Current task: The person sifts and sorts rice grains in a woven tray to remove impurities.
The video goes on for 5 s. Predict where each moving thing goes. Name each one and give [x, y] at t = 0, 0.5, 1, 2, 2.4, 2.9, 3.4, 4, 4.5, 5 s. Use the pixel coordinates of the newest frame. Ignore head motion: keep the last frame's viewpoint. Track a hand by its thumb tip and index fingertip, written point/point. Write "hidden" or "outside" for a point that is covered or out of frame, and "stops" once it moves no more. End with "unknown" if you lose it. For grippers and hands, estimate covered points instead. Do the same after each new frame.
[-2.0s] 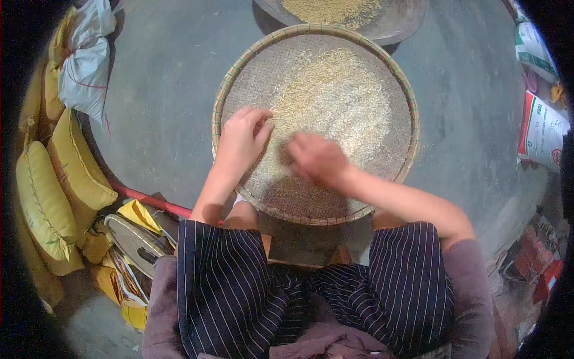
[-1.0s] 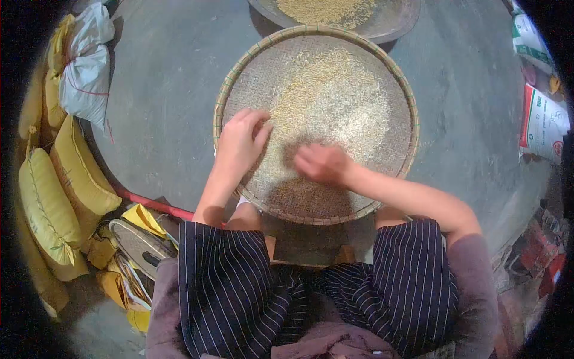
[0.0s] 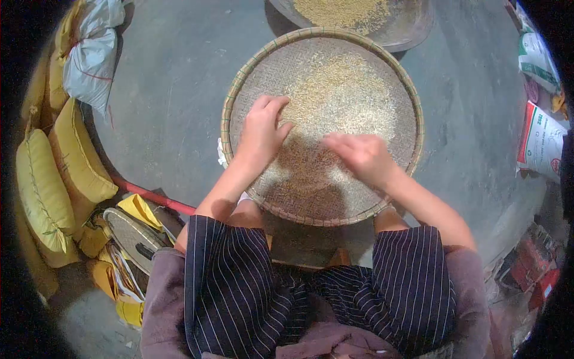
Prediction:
left hand: [289, 124]/[286, 101] [291, 103]/[290, 95] [290, 103]/[290, 100] outside [284, 67]/[281, 56] [289, 114]/[286, 103] [285, 108]/[285, 103] [306, 58]/[302, 46] [294, 102]/[295, 93] [289, 99]/[285, 101]
right hand: [335, 151]/[328, 143] [348, 114]/[346, 102] [345, 107]/[345, 98] [321, 80]/[318, 75] outside [353, 17]/[353, 12] [348, 40]/[346, 36] [329, 82]/[326, 74] [333, 90]/[332, 81] [305, 107]/[305, 102]

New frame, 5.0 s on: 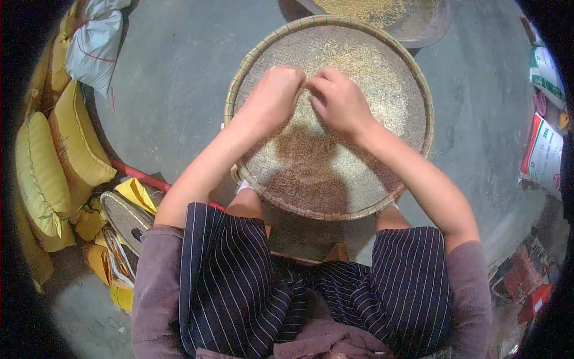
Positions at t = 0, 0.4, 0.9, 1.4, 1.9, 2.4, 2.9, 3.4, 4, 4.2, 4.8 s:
round woven bamboo tray: [328, 118] [328, 118] [328, 118] [328, 118] [329, 116] [323, 107] [318, 103] [327, 100] [331, 109] [346, 113] [344, 120]
left hand: [298, 87]/[294, 88] [291, 81]/[291, 75] outside [259, 56]/[259, 41] [236, 133]/[227, 131] [228, 116]/[220, 111] [200, 90]/[196, 82] [210, 83]/[205, 71] [209, 88]/[203, 78] [232, 89]/[229, 77] [242, 113]/[238, 100]
right hand: [315, 95]/[315, 91] [313, 92]/[310, 87] [335, 94]/[333, 87] outside [410, 52]/[417, 55] [422, 95]/[429, 109] [429, 99]/[432, 117] [433, 104]/[436, 128] [437, 123]/[440, 146] [444, 124]/[447, 148] [431, 132]/[438, 151]

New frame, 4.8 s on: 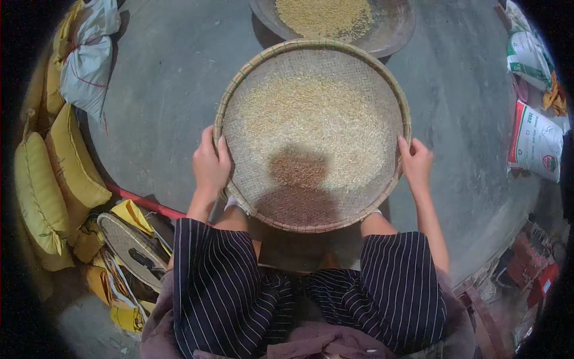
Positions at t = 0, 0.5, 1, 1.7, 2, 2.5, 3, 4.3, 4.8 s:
left hand: [221, 137]/[217, 126] [231, 134]/[219, 112] [279, 103]/[273, 87] [277, 100]/[278, 88] [275, 96]/[277, 88] [272, 92]/[274, 90] [295, 21]/outside [274, 101]/[272, 97] [285, 53]/[282, 45]
right hand: [401, 137]/[410, 154] [370, 119]/[382, 117] [339, 129]/[344, 115] [333, 122]/[339, 112] [334, 123]/[341, 114] [293, 103]/[295, 94] [300, 101]/[299, 99] [342, 53]/[345, 45] [297, 110]/[299, 99]

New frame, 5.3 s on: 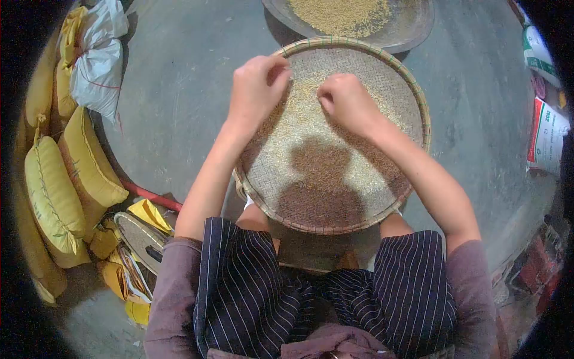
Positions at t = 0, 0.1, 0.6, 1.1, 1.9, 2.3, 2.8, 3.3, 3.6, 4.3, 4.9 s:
left hand: [288, 71]/[284, 63] [299, 85]/[295, 74] [322, 101]/[317, 82] [325, 86]/[330, 77] [321, 72]/[320, 68] [319, 17]/[319, 8] [321, 93]/[318, 82] [322, 88]/[322, 81] [324, 68]/[321, 58] [289, 95]/[286, 81] [259, 120]/[253, 101]
right hand: [324, 96]/[324, 98] [324, 88]/[323, 88] [371, 31]/[375, 36] [376, 50]/[377, 54] [378, 63]/[379, 66] [352, 83]/[351, 76] [336, 81]/[337, 81] [359, 8]/outside [368, 29]/[364, 17] [352, 83]/[351, 79] [390, 17]/[380, 4]

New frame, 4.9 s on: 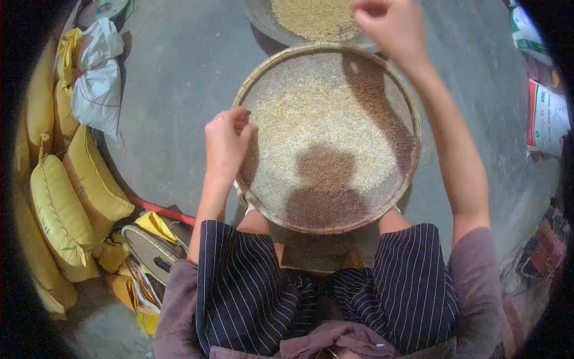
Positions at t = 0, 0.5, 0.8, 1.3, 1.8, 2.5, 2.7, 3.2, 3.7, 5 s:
left hand: [251, 129]/[245, 112] [260, 116]/[254, 106] [256, 117]/[254, 110] [257, 112]/[254, 108] [254, 114]/[253, 109] [254, 111]/[253, 107] [253, 113]/[252, 110] [253, 113]/[252, 110] [279, 38]/[272, 15] [266, 110]/[262, 105]
right hand: [362, 17]/[352, 7] [364, 44]/[359, 35] [369, 48]/[364, 39] [292, 110]/[292, 103] [279, 113]/[280, 111] outside [341, 19]/[344, 10] [303, 105]/[302, 103] [315, 100]/[311, 95] [341, 42]/[344, 39]

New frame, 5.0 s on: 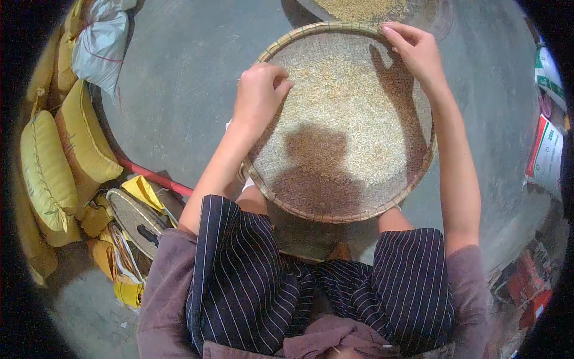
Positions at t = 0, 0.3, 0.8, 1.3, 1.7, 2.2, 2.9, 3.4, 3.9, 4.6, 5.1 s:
left hand: [288, 81]/[284, 75] [288, 83]/[286, 76] [285, 81]/[285, 80] [311, 39]/[308, 41] [327, 4]/outside [319, 79]/[318, 59] [326, 69]/[325, 59] [328, 66]/[327, 61] [328, 46]/[327, 42] [296, 42]/[304, 28] [244, 113]/[236, 116]
right hand: [384, 30]/[384, 28] [384, 33]/[384, 29] [342, 99]/[342, 88] [335, 98]/[333, 99] [339, 94]/[335, 93] outside [379, 33]/[380, 24] [401, 57]/[401, 51] [426, 79]/[425, 74] [407, 98]/[408, 89] [436, 110]/[438, 109]

